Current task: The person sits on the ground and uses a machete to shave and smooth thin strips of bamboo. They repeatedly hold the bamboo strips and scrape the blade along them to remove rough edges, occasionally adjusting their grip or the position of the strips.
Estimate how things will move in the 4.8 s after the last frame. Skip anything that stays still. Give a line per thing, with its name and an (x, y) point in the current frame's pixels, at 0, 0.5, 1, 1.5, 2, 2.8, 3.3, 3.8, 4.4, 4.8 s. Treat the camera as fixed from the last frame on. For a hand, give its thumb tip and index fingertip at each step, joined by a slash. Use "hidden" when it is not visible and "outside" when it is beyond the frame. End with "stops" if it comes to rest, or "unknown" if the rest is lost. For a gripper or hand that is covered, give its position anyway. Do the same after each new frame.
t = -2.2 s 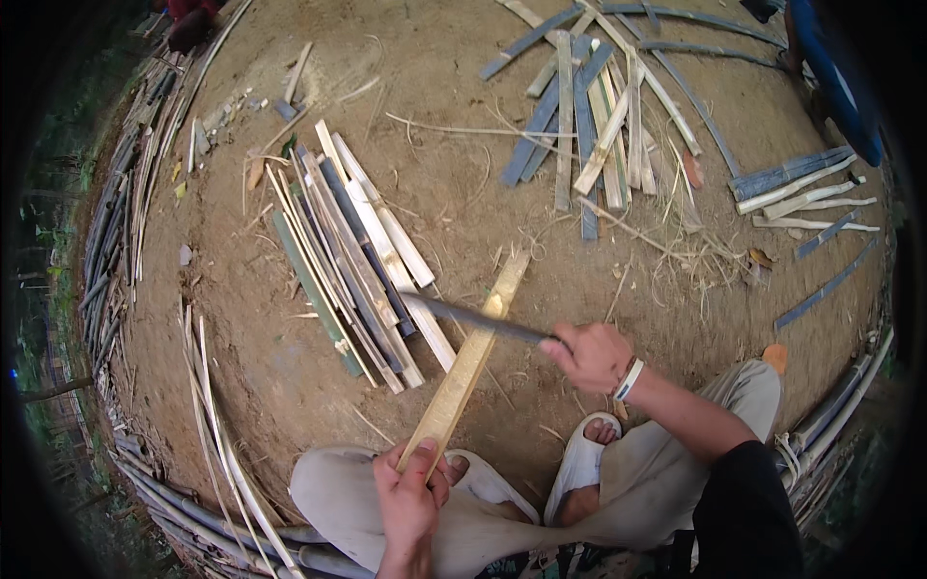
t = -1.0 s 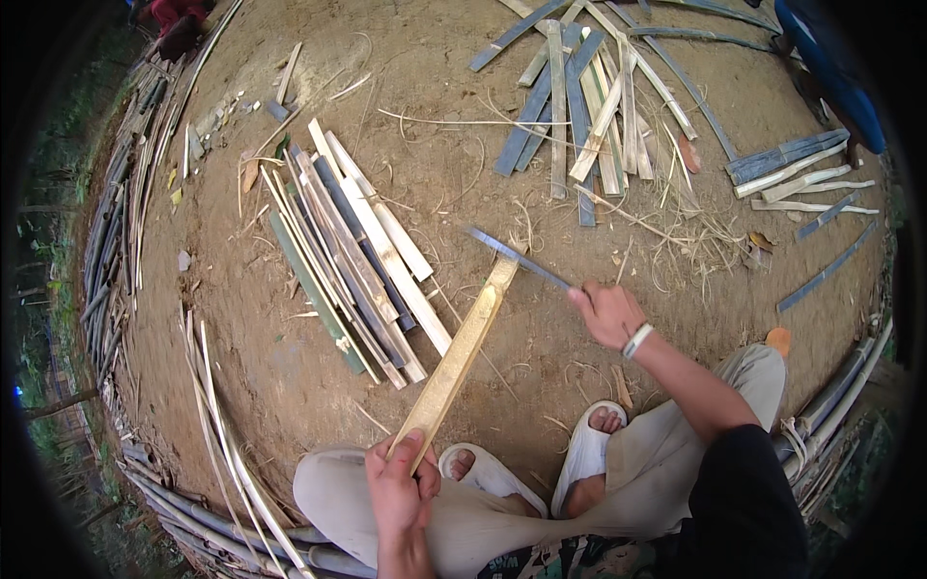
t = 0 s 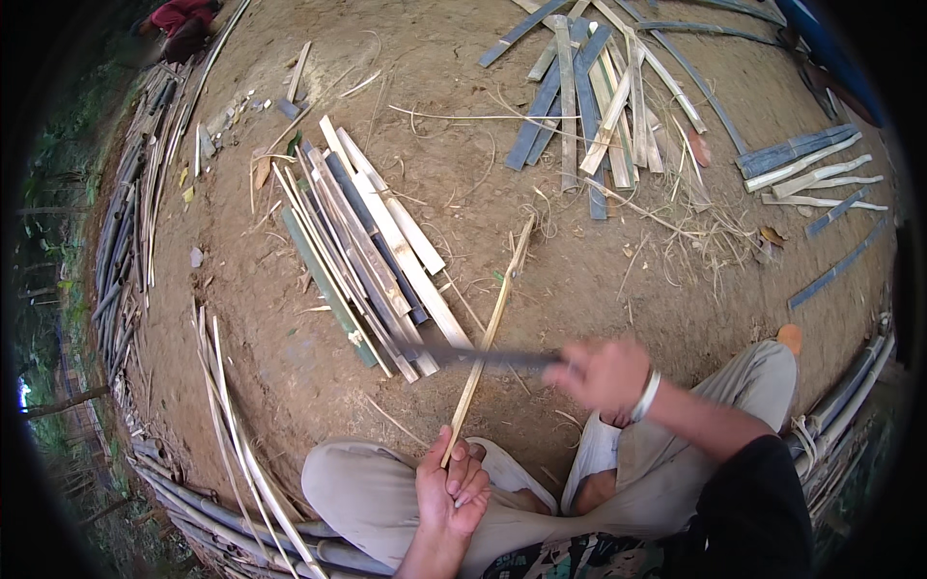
machete: (490, 358) (495, 346) (526, 308) (527, 288) (530, 271) (543, 258) (563, 240) (538, 274) (532, 302) (557, 250)
pale flat bamboo strip: (488, 337) (487, 332) (486, 329) (481, 328) (478, 329) (480, 320) (477, 321) (493, 327) stops
left hand: (437, 430)/(453, 457) (432, 427)/(446, 452) (430, 433)/(440, 449) (424, 426)/(435, 441) (422, 423)/(433, 435) (421, 423)/(427, 434) (412, 416)/(421, 431) (430, 422)/(454, 440) (432, 423)/(459, 447) (435, 420)/(462, 446)
right hand: (550, 381)/(582, 367) (557, 363)/(588, 351) (568, 340)/(593, 330) (574, 327)/(597, 318) (576, 308)/(598, 305) (572, 322)/(591, 307) (585, 300)/(601, 292) (585, 303)/(605, 304) (591, 302)/(611, 304) (596, 284)/(617, 285)

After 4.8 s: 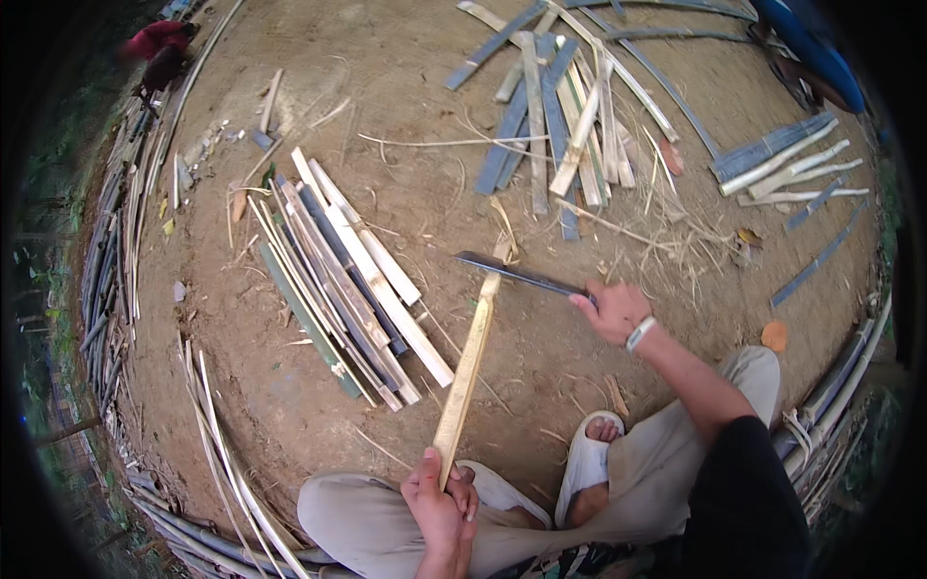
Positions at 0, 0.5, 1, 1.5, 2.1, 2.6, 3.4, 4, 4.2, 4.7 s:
machete: (530, 276) (542, 273) (502, 339) (517, 309) (537, 266) (514, 213) (477, 377) (467, 383) (453, 414) (419, 454)
pale flat bamboo strip: (471, 359) (468, 368) (471, 365) (473, 363) (473, 372) (532, 324) (428, 420) (481, 397) (471, 397) (477, 435)
left hand: (418, 454)/(447, 477) (423, 455)/(450, 483) (429, 457)/(455, 474) (432, 456)/(458, 481) (431, 465)/(457, 476) (496, 490)/(509, 497) (322, 394)/(285, 349) (445, 470)/(434, 460) (437, 463)/(429, 462) (440, 485)/(434, 490)
right hand: (571, 308)/(594, 305) (582, 314)/(602, 310) (565, 342)/(583, 335) (571, 312)/(593, 309) (578, 287)/(598, 290) (515, 360)/(521, 338) (486, 454)/(506, 405) (534, 425)/(552, 411) (528, 446)/(544, 424) (495, 461)/(521, 440)

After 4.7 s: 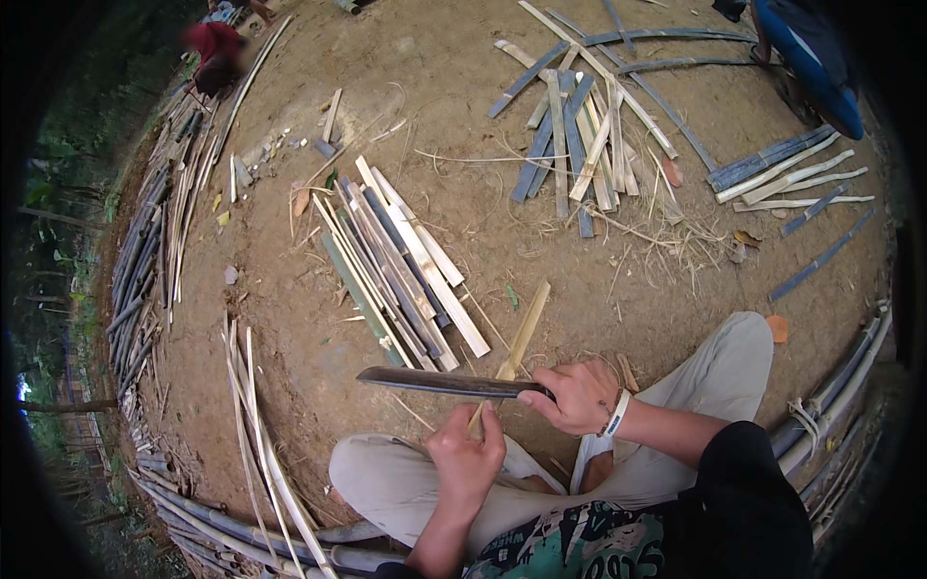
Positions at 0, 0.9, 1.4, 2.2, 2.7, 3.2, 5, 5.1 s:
machete: (461, 385) (486, 348) (528, 307) (527, 341) (508, 368) (548, 307) (527, 325) (519, 331)
pale flat bamboo strip: (511, 362) (521, 358) (514, 359) (546, 363) (541, 355) (535, 350) (519, 359) (515, 357)
left hand: (478, 405)/(472, 412) (496, 410)/(491, 415) (484, 411)/(478, 414) (526, 439)/(521, 434) (525, 432)/(516, 432) (521, 425)/(516, 425) (482, 429)/(503, 441) (479, 429)/(500, 441)
right hand: (524, 389)/(546, 381) (545, 368)/(568, 366) (561, 334)/(582, 339) (574, 376)/(601, 372) (567, 382)/(590, 373) (588, 318)/(607, 328) (567, 353)/(584, 354) (563, 356)/(584, 358)

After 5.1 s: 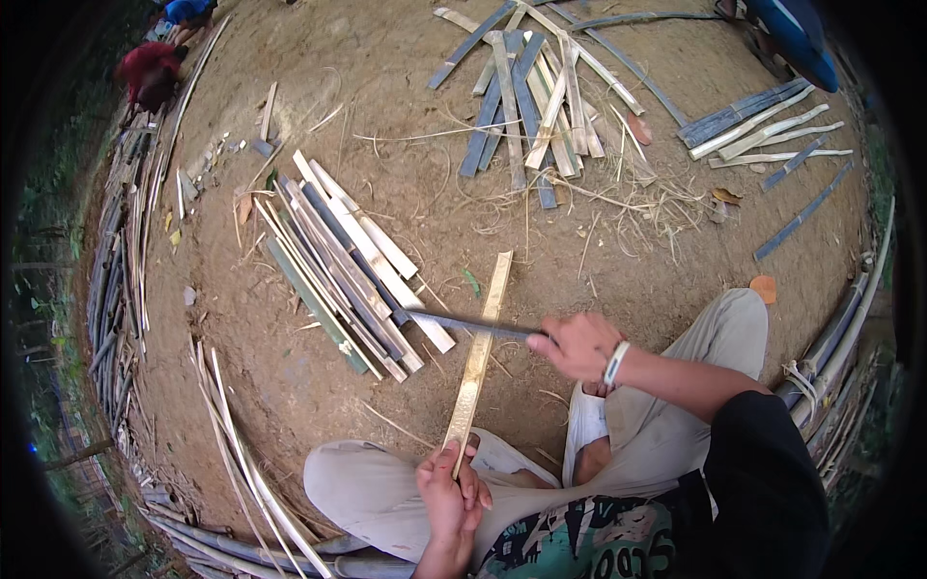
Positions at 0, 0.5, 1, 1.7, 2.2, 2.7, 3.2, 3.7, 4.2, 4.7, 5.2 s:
machete: (481, 326) (490, 342) (519, 277) (534, 276) (533, 272) (540, 259) (491, 313) (484, 325) (498, 290) (500, 248) (506, 245)
pale flat bamboo strip: (478, 359) (474, 358) (480, 354) (484, 355) (486, 356) (490, 356) (480, 352) (483, 355) (480, 353) (496, 357) (498, 360)
left hand: (448, 443)/(473, 453) (444, 445)/(469, 454) (444, 441)/(466, 452) (461, 446)/(477, 455) (466, 445)/(480, 458) (466, 444)/(481, 454) (456, 451)/(465, 453) (466, 451)/(471, 452) (459, 450)/(474, 448) (478, 450)/(498, 458) (480, 448)/(502, 460)
right hand: (533, 349)/(558, 346) (551, 332)/(570, 326) (562, 296)/(581, 295) (577, 281)/(597, 286) (576, 277)/(598, 283) (573, 275)/(595, 281) (537, 340)/(562, 334) (540, 332)/(565, 325) (550, 280)/(569, 276) (542, 261)/(554, 269) (538, 261)/(552, 276)

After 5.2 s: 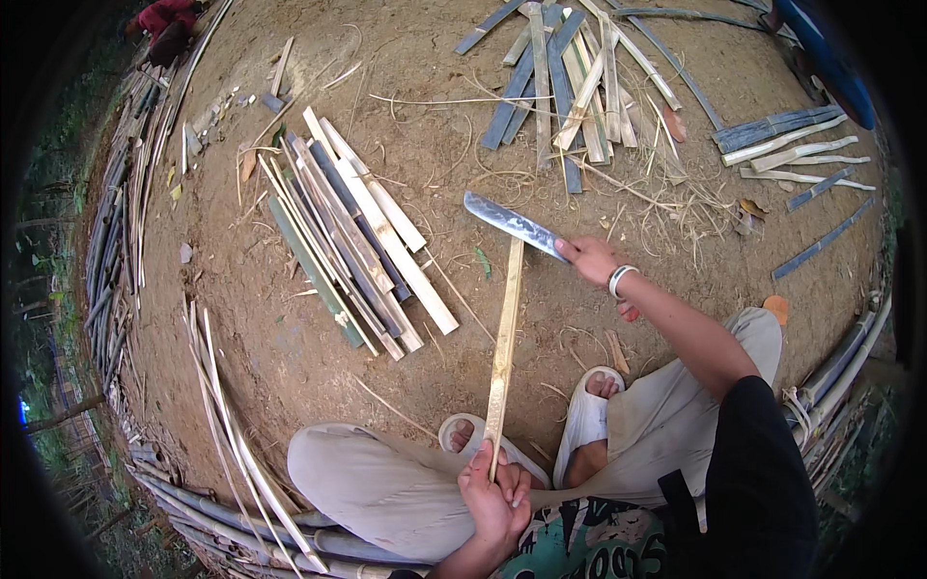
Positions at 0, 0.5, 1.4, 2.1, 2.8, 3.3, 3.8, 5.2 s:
machete: (521, 227) (497, 264) (468, 361) (500, 315) (491, 322) (469, 359) (463, 378) (607, 61)
pale flat bamboo strip: (504, 352) (498, 349) (507, 340) (525, 329) (524, 324) (519, 329) (520, 330) (589, 87)
left hand: (476, 444)/(497, 459) (464, 443)/(485, 458) (472, 437)/(499, 451) (457, 429)/(513, 439) (489, 416)/(515, 432) (450, 431)/(507, 426) (445, 433)/(504, 427) (289, 476)/(272, 456)
right hand: (554, 248)/(566, 265) (543, 277)/(555, 292) (535, 355)/(550, 362) (553, 333)/(569, 343) (548, 342)/(566, 352) (537, 370)/(556, 375) (533, 382)/(554, 387) (636, 135)/(659, 122)

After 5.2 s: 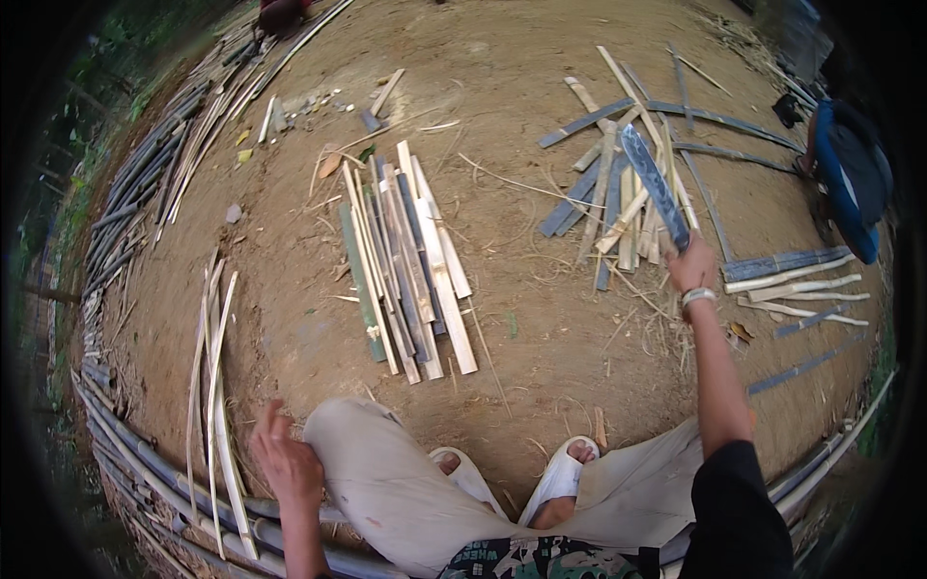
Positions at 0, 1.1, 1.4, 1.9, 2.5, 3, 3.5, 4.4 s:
machete: (656, 191) (614, 314) (609, 313) (609, 315) (578, 271) (571, 208) (517, 227) (570, 253)
left hand: (289, 445)/(288, 418) outside outside outside outside outside/(465, 578) outside/(619, 573) (458, 308)/(433, 300)
right hand: (661, 254)/(680, 248) (612, 370)/(613, 357) (607, 368)/(610, 357) (613, 379)/(613, 364) (599, 365)/(597, 344) (617, 340)/(605, 296) (577, 348)/(562, 305) (599, 303)/(600, 279)

